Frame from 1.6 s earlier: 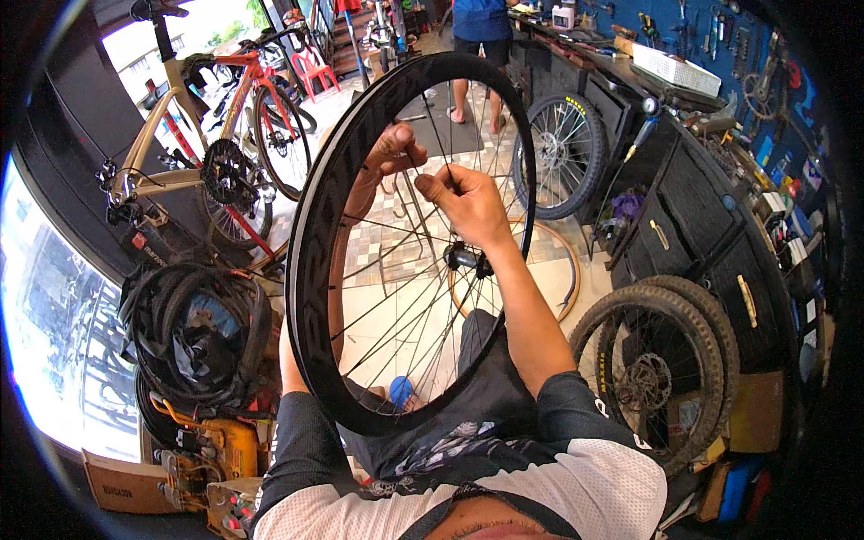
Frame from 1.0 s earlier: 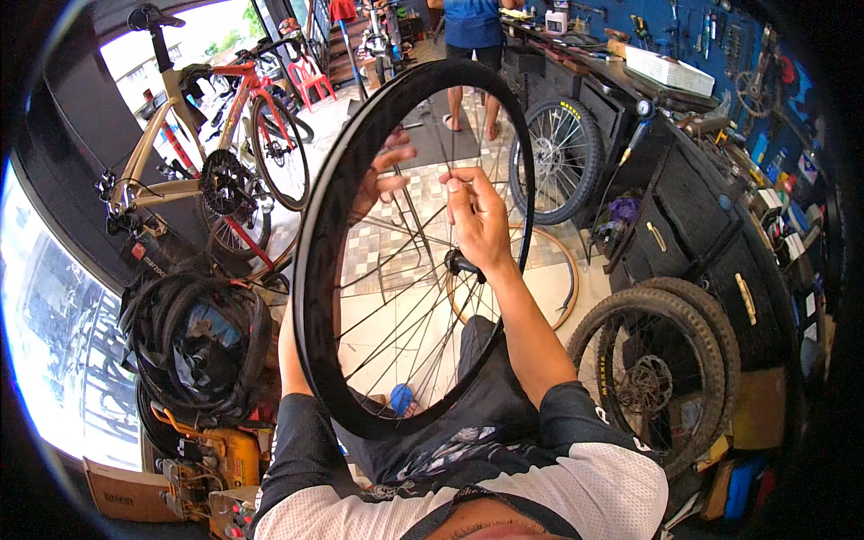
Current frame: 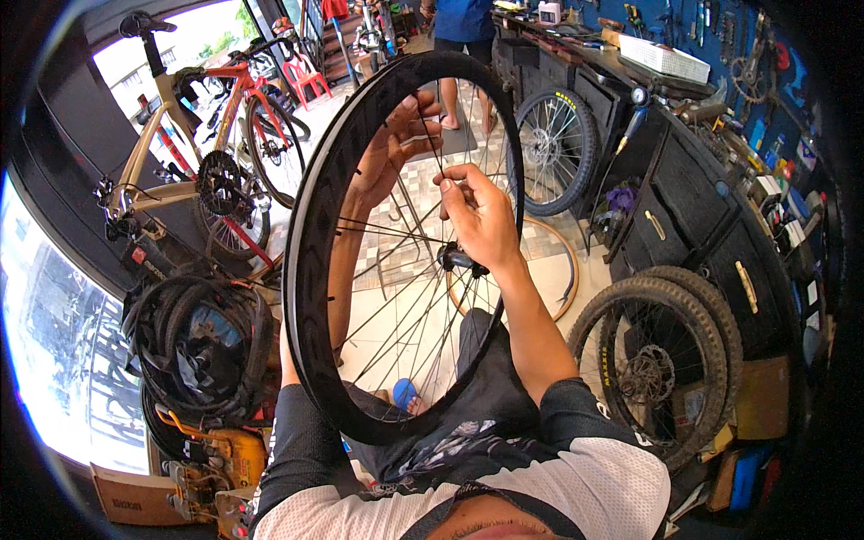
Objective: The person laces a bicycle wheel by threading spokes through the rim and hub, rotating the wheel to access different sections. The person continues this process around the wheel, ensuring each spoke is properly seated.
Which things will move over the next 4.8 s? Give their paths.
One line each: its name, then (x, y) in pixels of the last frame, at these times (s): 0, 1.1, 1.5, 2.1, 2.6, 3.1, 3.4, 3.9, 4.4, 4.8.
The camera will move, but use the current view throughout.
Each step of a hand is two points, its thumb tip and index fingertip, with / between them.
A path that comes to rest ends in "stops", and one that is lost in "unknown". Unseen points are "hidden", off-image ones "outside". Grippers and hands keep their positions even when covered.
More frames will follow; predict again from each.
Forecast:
thin black spoke: hidden hidden hidden hidden (425, 163) (421, 153) (434, 160) (438, 153) (443, 142) hidden
left hand: (408, 109)/(430, 97) (409, 106)/(431, 101) (403, 119)/(416, 100) (405, 105)/(407, 90) (407, 105)/(426, 97) (408, 94)/(428, 96) (416, 95)/(435, 96) (396, 95)/(418, 96) (373, 77)/(390, 59) (375, 82)/(392, 58)
right hand: (445, 187)/(442, 183) (443, 194)/(448, 186) (433, 196)/(439, 185) (475, 199)/(477, 193) (449, 167)/(459, 156) (423, 162)/(434, 160) (428, 175)/(427, 205) (440, 167)/(433, 180) (437, 159)/(443, 147) (379, 190)/(384, 179)

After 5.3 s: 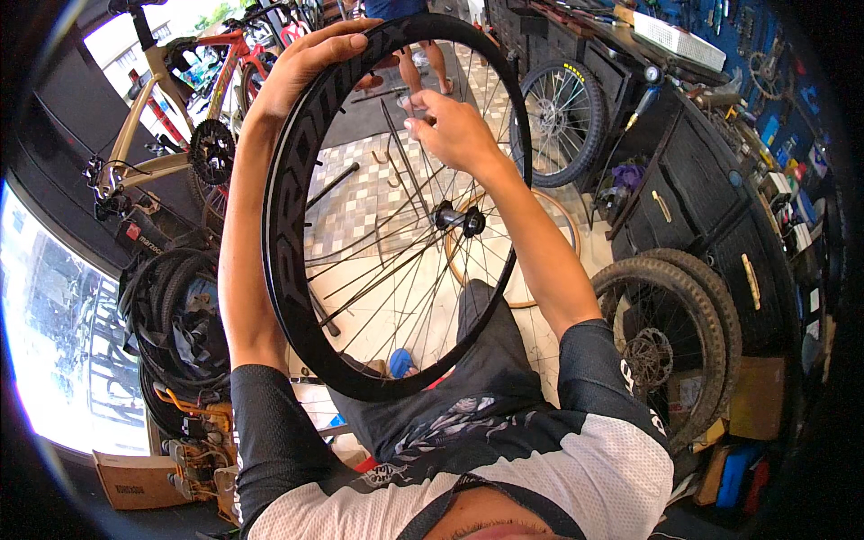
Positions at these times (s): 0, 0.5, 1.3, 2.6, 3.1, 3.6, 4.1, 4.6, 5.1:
black bicycle wheel: (450, 216) (443, 219) (431, 217) (442, 219) (446, 219) (453, 222) (456, 219) (436, 222) (448, 225)
left hand: (357, 40)/(378, 27) (355, 46)/(372, 30) (343, 55)/(361, 39) (340, 45)/(365, 28) (342, 22)/(381, 22) (427, 219)/(439, 206) (310, 163)/(312, 157) (341, 29)/(351, 27) (408, 10)/(418, 3)
right hand: (407, 123)/(408, 111) (371, 170)/(366, 162) (430, 200)/(433, 188) (535, 245)/(526, 232) (481, 220)/(470, 214) (484, 225)/(480, 210) (510, 216)/(487, 198) (482, 188)/(483, 184) outside

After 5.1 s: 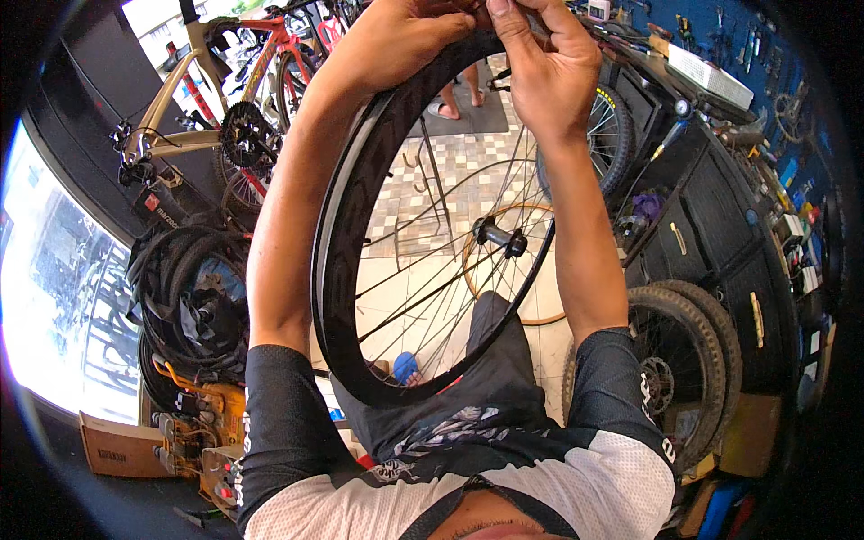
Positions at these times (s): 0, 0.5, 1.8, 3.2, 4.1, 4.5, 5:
black bicycle wheel: (486, 234) (485, 238) (502, 229) (518, 225) (518, 237) (518, 228) (515, 230)
thin black spoke: hidden hidden (477, 243) (483, 240) (492, 249) (487, 247) (481, 264)
left hand: (472, 21)/(480, 15) (390, 87)/(425, 68) (350, 215)/(400, 193) (428, 218)/(440, 204) (448, 244)/(451, 220) (448, 235)/(452, 215) (404, 256)/(417, 233)
right hand: (495, 5)/outside (743, 94)/(742, 72) (504, 255)/(509, 243) (487, 261)/(500, 242) (500, 261)/(509, 248) (493, 262)/(498, 245) (543, 208)/(537, 197)

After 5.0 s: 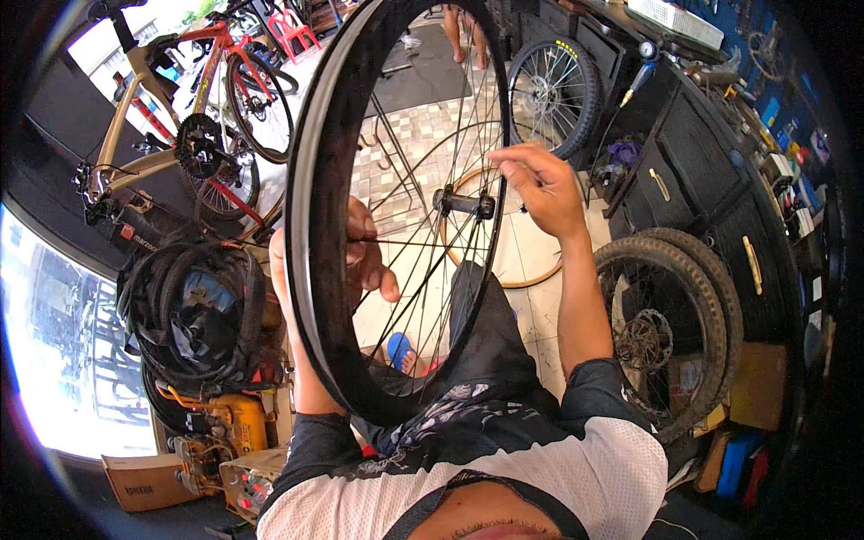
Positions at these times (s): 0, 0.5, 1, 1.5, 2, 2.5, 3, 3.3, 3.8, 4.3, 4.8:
black bicycle wheel: (452, 201) (439, 203) (423, 209) (429, 208) (448, 199) (460, 199) (454, 201) (452, 201) (443, 206) (442, 206) (464, 205)
thin black spoke: (419, 244) (398, 261) (388, 259) hidden hidden hidden hidden hidden hidden hidden hidden
left hand: (332, 249)/(345, 222) (321, 270)/(316, 247) (313, 276)/(315, 250) (185, 266)/(287, 187) (285, 256)/(292, 175) (289, 257)/(298, 173) (294, 261)/(300, 176) (294, 259)/(307, 175) (299, 253)/(312, 159) (299, 250)/(311, 161) (309, 250)/(319, 165)
right hand: (498, 170)/(491, 158) (453, 233)/(453, 223) (429, 246)/(421, 241) (420, 235)/(426, 230) (441, 212)/(441, 205) (448, 189)/(444, 196) (439, 197)/(439, 190) (449, 205)/(428, 180) (421, 226)/(408, 210) (401, 218)/(418, 205) (404, 231)/(438, 228)

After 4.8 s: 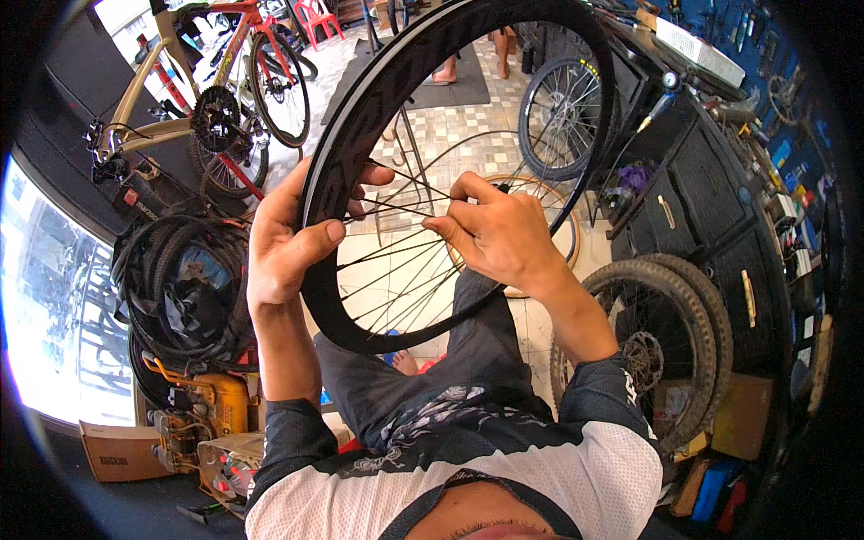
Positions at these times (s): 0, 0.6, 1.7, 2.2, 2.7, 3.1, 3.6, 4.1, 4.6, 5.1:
black bicycle wheel: (493, 208) (486, 207) (475, 198) (472, 198) (456, 200) (452, 203) (461, 204) (484, 204) (488, 205) (489, 209)
thin black spoke: hidden hidden hidden hidden hidden hidden hidden (527, 260) (484, 214) (453, 195)
left hand: (339, 232)/(355, 149) (344, 227)/(353, 154) (268, 181)/(314, 156) (356, 125)/(359, 119) (434, 173)/(438, 179) (410, 158)/(406, 145) (309, 169)/(331, 126) (333, 154)/(363, 136) (364, 157)/(389, 130) (363, 161)/(395, 140)
right hand: (429, 227)/(460, 228) (428, 218)/(452, 221) (496, 198)/(486, 203) (505, 206)/(505, 190) (470, 235)/(484, 201) (474, 233)/(493, 226) (501, 242)/(509, 241) (551, 290)/(562, 289) (523, 245)/(522, 225) (489, 236)/(486, 214)

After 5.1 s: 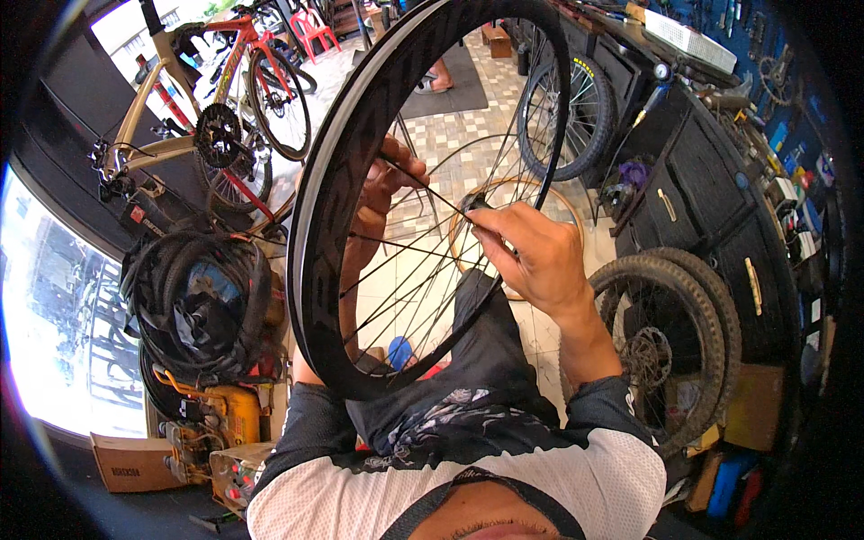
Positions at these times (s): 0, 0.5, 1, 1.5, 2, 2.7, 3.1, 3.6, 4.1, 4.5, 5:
black bicycle wheel: (477, 209) (473, 209) (471, 207) (476, 207) (477, 209) (473, 212) (464, 222) (461, 220) (458, 223) (456, 225) (464, 231)
thin black spoke: (443, 198) (435, 201) (432, 201) (437, 196) (433, 202) (399, 216) hidden hidden hidden hidden hidden
thin black spoke: hidden hidden hidden hidden hidden hidden hidden hidden (400, 183) (429, 207) hidden
left hand: (353, 170)/(384, 149) (360, 171)/(390, 148) (353, 176)/(388, 146) (369, 174)/(398, 146) (369, 184)/(394, 157) (367, 164)/(389, 135) (424, 245)/(430, 243) (411, 224)/(421, 219) (428, 213)/(435, 189) (436, 223)/(445, 180) (432, 228)/(460, 208)
right hand: (483, 236)/(478, 215) (475, 238)/(470, 218) (456, 237)/(469, 221) (457, 230)/(468, 213) (453, 235)/(458, 218) (498, 171)/(492, 164) (488, 183)/(481, 174) (487, 182)/(480, 173) (477, 195)/(492, 169) (466, 219)/(484, 206) (484, 240)/(491, 232)

